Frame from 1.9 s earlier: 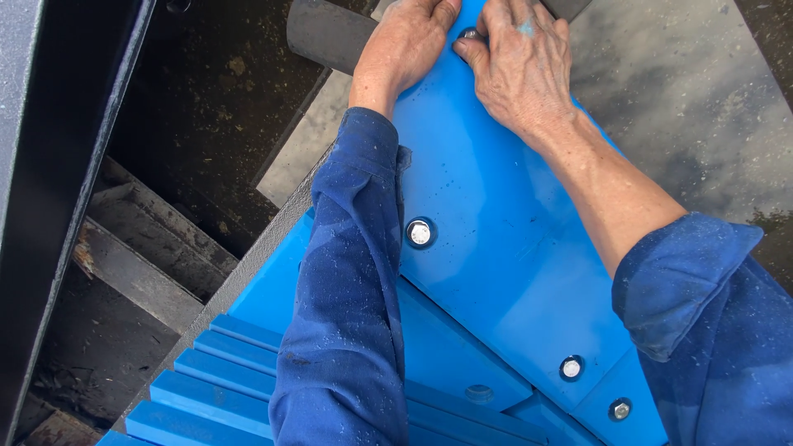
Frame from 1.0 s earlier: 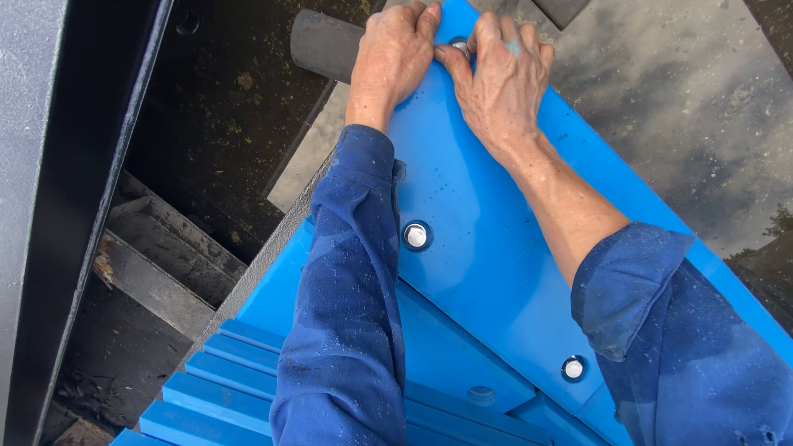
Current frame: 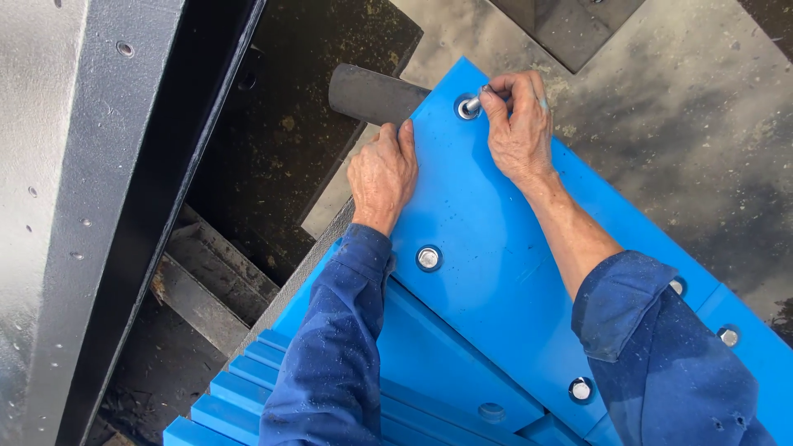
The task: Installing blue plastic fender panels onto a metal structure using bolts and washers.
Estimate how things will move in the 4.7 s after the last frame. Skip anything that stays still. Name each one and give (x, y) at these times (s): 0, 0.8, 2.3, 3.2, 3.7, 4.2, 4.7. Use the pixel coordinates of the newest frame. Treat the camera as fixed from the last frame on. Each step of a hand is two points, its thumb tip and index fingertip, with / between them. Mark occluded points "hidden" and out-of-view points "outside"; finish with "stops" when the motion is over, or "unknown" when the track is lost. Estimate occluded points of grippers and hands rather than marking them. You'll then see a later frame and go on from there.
left hand: (408, 126)/(397, 147) (409, 127)/(399, 150) (404, 120)/(391, 119) outside outside outside outside
right hand: (481, 97)/(491, 93) (465, 114)/(474, 101) (581, 296)/(581, 265) outside/(683, 439) unknown

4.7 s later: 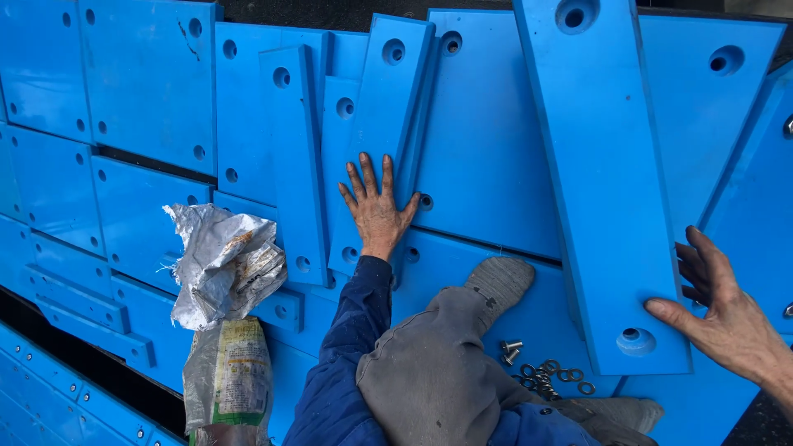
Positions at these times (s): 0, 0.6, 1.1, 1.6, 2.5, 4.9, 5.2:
large blue four-hole panel: (508, 149) (508, 149) (508, 149) (517, 180) (495, 188) (483, 202) (582, 161)
left hand: (420, 196)/(389, 158) (345, 161)/(301, 130) (314, 130)/(260, 105) (515, 34)/(511, 14) (523, 56)/(519, 11) (494, 53)/(484, 36) (491, 68)/(489, 41)
right hand: (640, 305)/(699, 236) (646, 300)/(687, 244) (687, 301)/(699, 278) (691, 189)/(712, 162) (680, 55)/(734, 12) (682, 115)/(722, 81) (750, 256)/outside

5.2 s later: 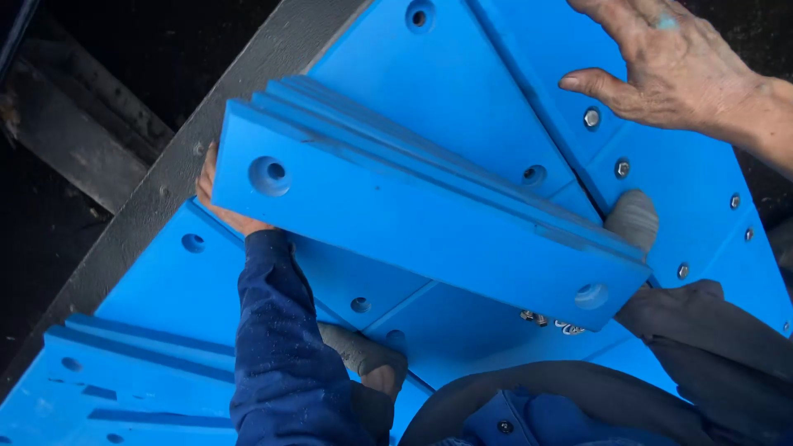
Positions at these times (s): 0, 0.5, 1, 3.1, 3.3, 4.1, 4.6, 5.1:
stack of long blue fender strips: (428, 217) (428, 217) (428, 217) (377, 318) (363, 320) (332, 291) (224, 326) (107, 390)
large blue four-hole panel: (409, 118) (377, 261) (370, 145) stops
left hand: (260, 157)/(233, 143) (220, 196)/(211, 176) (119, 211)/(151, 166) (240, 250)/(274, 215) (227, 256)/(261, 224) (136, 348)/(155, 322) (102, 439)/(66, 412) (26, 439)/(10, 431)
right hand: (582, 80)/outside (662, 148)/(724, 69) (441, 163)/(456, 108) unknown

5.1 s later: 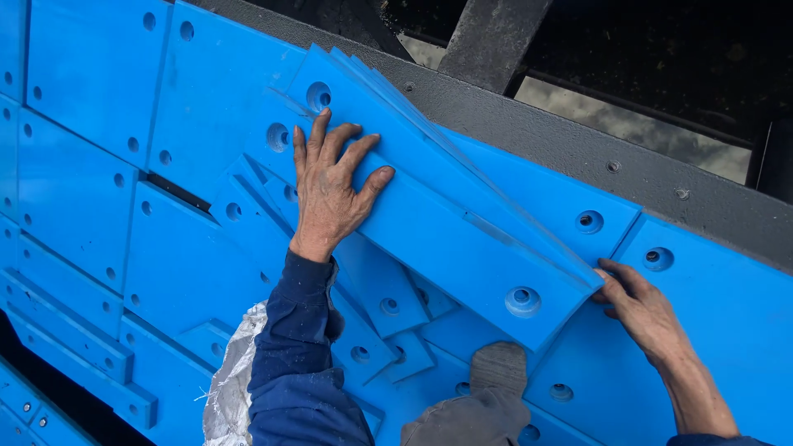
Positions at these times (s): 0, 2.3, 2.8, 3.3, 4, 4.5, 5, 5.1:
stack of long blue fender strips: (428, 204) (444, 158) stops
blue edge strip with angled end: (208, 341) (299, 422) (292, 350) (274, 168) outside outside outside outside
left hand: (395, 173)/(378, 140) (353, 420)/(324, 439) unknown

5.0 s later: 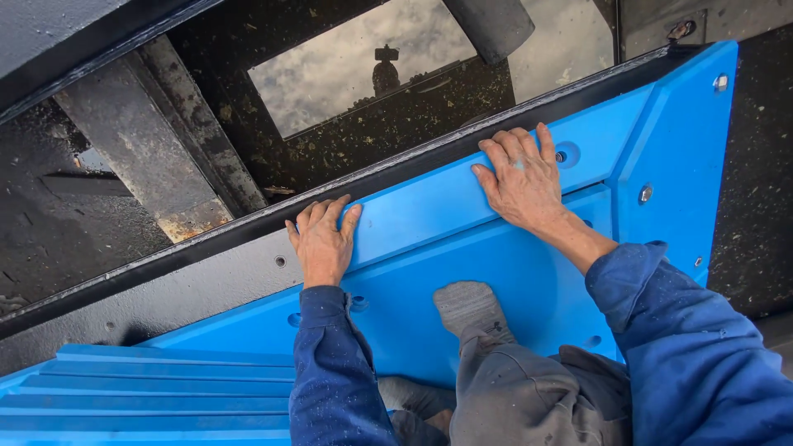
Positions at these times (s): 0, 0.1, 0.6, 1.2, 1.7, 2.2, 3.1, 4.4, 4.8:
blue edge strip with angled end: (465, 201) (459, 200) (475, 198) (492, 182) (497, 167) (495, 155) (485, 175) (496, 165) (499, 171)
silver flat washer: hidden hidden hidden hidden hidden (577, 431) (579, 155) (564, 147) (564, 147)
left hand: (360, 208)/(346, 195) (358, 209)/(346, 198) (453, 182)/(434, 168) (453, 179)/(427, 168) (465, 179)/(435, 176) (463, 172)/(433, 180) (452, 172)/(427, 166) (466, 174)/(439, 168) (460, 172)/(438, 168)
right hand: (477, 169)/(485, 143) (476, 171)/(485, 145) (489, 181)/(496, 156) (620, 238)/(649, 210) (614, 416)/(629, 423) (575, 422)/(585, 429) (603, 165)/(600, 153) (600, 409)/(605, 416) (600, 401)/(604, 407)

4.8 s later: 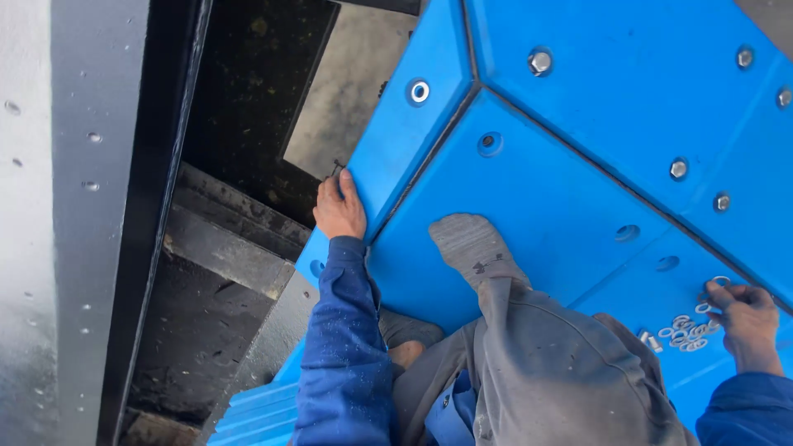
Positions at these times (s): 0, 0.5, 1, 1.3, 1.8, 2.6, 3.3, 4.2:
blue edge strip with angled end: (390, 142) (367, 166) (358, 166) (344, 169) (363, 159) (386, 121) (382, 135) (373, 147)
silver flat washer: (717, 285) (616, 149) (307, 267) stops
silver hex bolt: (644, 338) hidden hidden hidden hidden (636, 328) (555, 243) (457, 121)
silver hex bolt: (654, 344) hidden hidden hidden hidden (649, 334) hidden (480, 239)
left hand: (345, 172)/(341, 175) (338, 179)/(329, 172) (342, 169)/(325, 165) (337, 172)/(324, 167) (352, 171)/(325, 172) (361, 149)/(340, 153) (356, 157)/(339, 160) (362, 163)/(335, 155)
right hand: (711, 288)/(723, 294) (611, 171)/(622, 171) (293, 273)/(292, 269) (296, 275)/(294, 272) (403, 126)/(402, 113) (625, 330)/(657, 329) (545, 253)/(555, 244) (461, 124)/(456, 115)

